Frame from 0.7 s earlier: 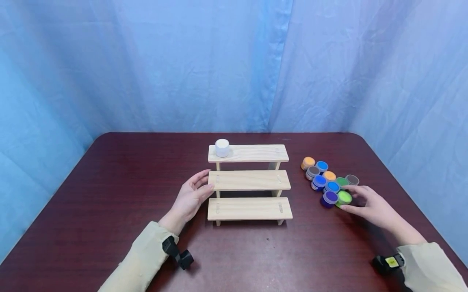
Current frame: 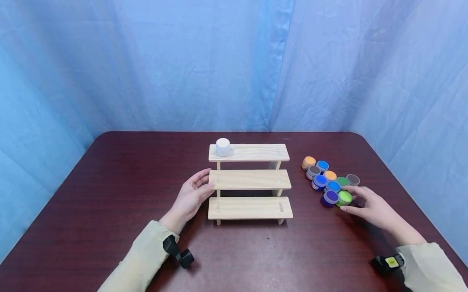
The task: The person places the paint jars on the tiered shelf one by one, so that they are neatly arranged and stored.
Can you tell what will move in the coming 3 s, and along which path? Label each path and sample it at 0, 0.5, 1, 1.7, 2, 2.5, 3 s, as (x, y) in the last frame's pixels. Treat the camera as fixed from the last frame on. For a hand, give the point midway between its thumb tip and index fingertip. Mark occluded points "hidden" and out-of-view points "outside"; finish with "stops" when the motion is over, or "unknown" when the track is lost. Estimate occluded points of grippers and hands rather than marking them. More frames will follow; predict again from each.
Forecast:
lime green paint jar: (344, 199) (344, 199) (344, 200) (350, 198) (353, 195) (349, 188) (329, 187)
right hand: (342, 197) (342, 197) (342, 197) (348, 195) (353, 192) (348, 187) (330, 185)

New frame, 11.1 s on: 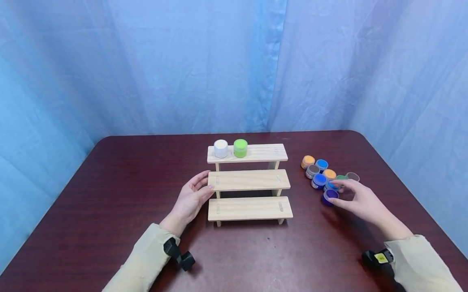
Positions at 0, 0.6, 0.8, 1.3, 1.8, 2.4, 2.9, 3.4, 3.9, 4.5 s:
dark purple paint jar: (329, 198) (329, 198) (329, 198) (329, 198) (328, 199) (328, 199) (329, 198) (331, 192) (331, 184) (316, 169)
right hand: (331, 190) (330, 191) (330, 192) (328, 195) (328, 196) (328, 197) (329, 195) (330, 189) (330, 181) (316, 166)

